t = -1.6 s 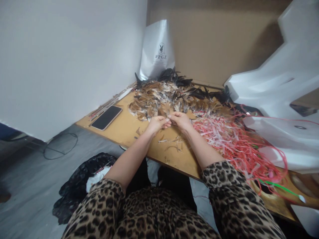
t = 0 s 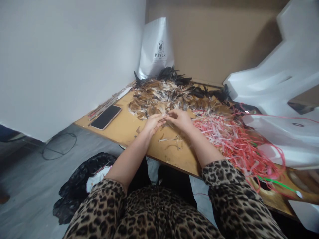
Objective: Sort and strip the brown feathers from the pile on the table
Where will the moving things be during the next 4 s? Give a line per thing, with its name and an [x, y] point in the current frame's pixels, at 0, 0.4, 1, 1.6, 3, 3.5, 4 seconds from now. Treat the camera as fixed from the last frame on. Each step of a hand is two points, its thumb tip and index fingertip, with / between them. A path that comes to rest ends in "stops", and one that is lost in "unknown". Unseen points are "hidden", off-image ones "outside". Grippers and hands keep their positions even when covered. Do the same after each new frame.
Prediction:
right hand: [168, 117]/[169, 115] [176, 121]/[177, 122] [175, 113]/[179, 115] [170, 115]/[173, 117] [179, 116]/[179, 117] stops

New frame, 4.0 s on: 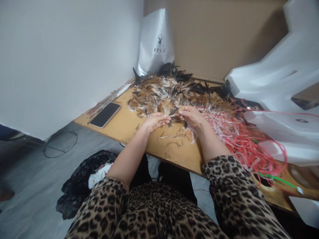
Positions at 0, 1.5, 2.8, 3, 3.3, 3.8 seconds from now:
bunch of brown feathers: [165, 108] [167, 106] [167, 106] [167, 106] [166, 106] [159, 105]
single brown feather: [174, 114] [178, 121] hidden hidden hidden hidden
left hand: [168, 116]/[168, 117] [168, 115]/[169, 116] [168, 114]/[168, 115] [168, 113]/[168, 115] [170, 115]/[170, 117] [163, 109]/[164, 111]
right hand: [179, 113]/[180, 113] [179, 122]/[182, 127] [169, 111]/[171, 113] [169, 111]/[170, 113] [168, 111]/[170, 114] [170, 121]/[175, 123]

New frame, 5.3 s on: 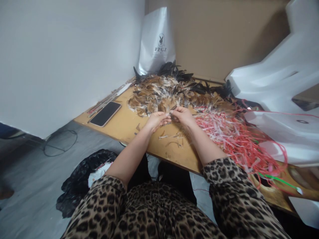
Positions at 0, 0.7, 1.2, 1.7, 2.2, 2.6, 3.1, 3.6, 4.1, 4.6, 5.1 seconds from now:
bunch of brown feathers: [167, 106] [163, 105] [165, 105] [167, 106] [159, 103] [158, 102] [159, 103] [164, 105] [167, 106] [166, 106] [163, 103]
left hand: [170, 114]/[169, 116] [166, 112]/[166, 114] [166, 114]/[166, 114] [169, 114]/[169, 116] [162, 108]/[162, 110] [160, 107]/[161, 108] [162, 109]/[162, 110] [166, 113]/[167, 113] [168, 116]/[169, 115] [166, 115]/[168, 114] [165, 112]/[166, 111]
right hand: [170, 111]/[174, 114] [174, 109]/[175, 110] [168, 112]/[170, 114] [169, 111]/[172, 113] [180, 106]/[181, 108] [177, 113]/[177, 114] [178, 110]/[180, 112] [181, 111]/[182, 112] [179, 111]/[179, 112] [178, 111]/[179, 112] [173, 111]/[174, 110]

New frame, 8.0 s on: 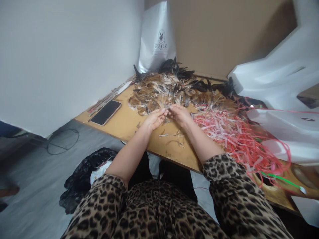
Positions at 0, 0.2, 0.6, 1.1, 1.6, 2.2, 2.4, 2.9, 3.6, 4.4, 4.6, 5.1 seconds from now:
right hand: [169, 107]/[170, 108] [170, 108]/[170, 109] [170, 108]/[172, 109] [171, 107]/[171, 110] [175, 116]/[175, 117] [172, 108]/[172, 108] [171, 107]/[172, 108] [171, 107]/[171, 108] [172, 106]/[173, 107] [166, 110]/[167, 110] [166, 109]/[168, 110] [168, 108]/[172, 111]

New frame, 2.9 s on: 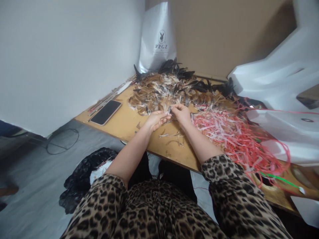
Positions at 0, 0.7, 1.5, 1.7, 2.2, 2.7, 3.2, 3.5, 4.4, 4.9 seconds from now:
right hand: [171, 108]/[171, 108] [172, 106]/[172, 107] [166, 110]/[167, 110] [166, 109]/[168, 111] [168, 108]/[171, 111] [168, 108]/[171, 111] [166, 113]/[166, 110] [166, 114]/[167, 111] [170, 109]/[175, 115] [169, 107]/[172, 115]

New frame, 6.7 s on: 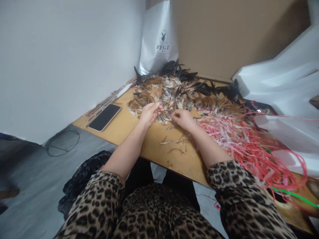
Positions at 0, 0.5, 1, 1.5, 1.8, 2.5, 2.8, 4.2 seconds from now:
bunch of brown feathers: [155, 97] [162, 102] [165, 103] [166, 103] [168, 105] [171, 106] [171, 105] [166, 103]
brown and white feather: [170, 116] [175, 108] [171, 115] [172, 115] hidden hidden hidden hidden
left hand: [160, 103]/[161, 104] [165, 109]/[166, 109] [166, 112]/[168, 110] [167, 113]/[169, 112] [169, 114]/[170, 115] [171, 114]/[171, 116] [171, 115]/[170, 117] [168, 113]/[169, 111]
right hand: [172, 117]/[171, 118] [177, 108]/[179, 110] [173, 111]/[175, 112] [176, 111]/[175, 109] [172, 114]/[173, 116] [174, 110]/[181, 114] [175, 108]/[179, 112] [172, 111]/[173, 112]

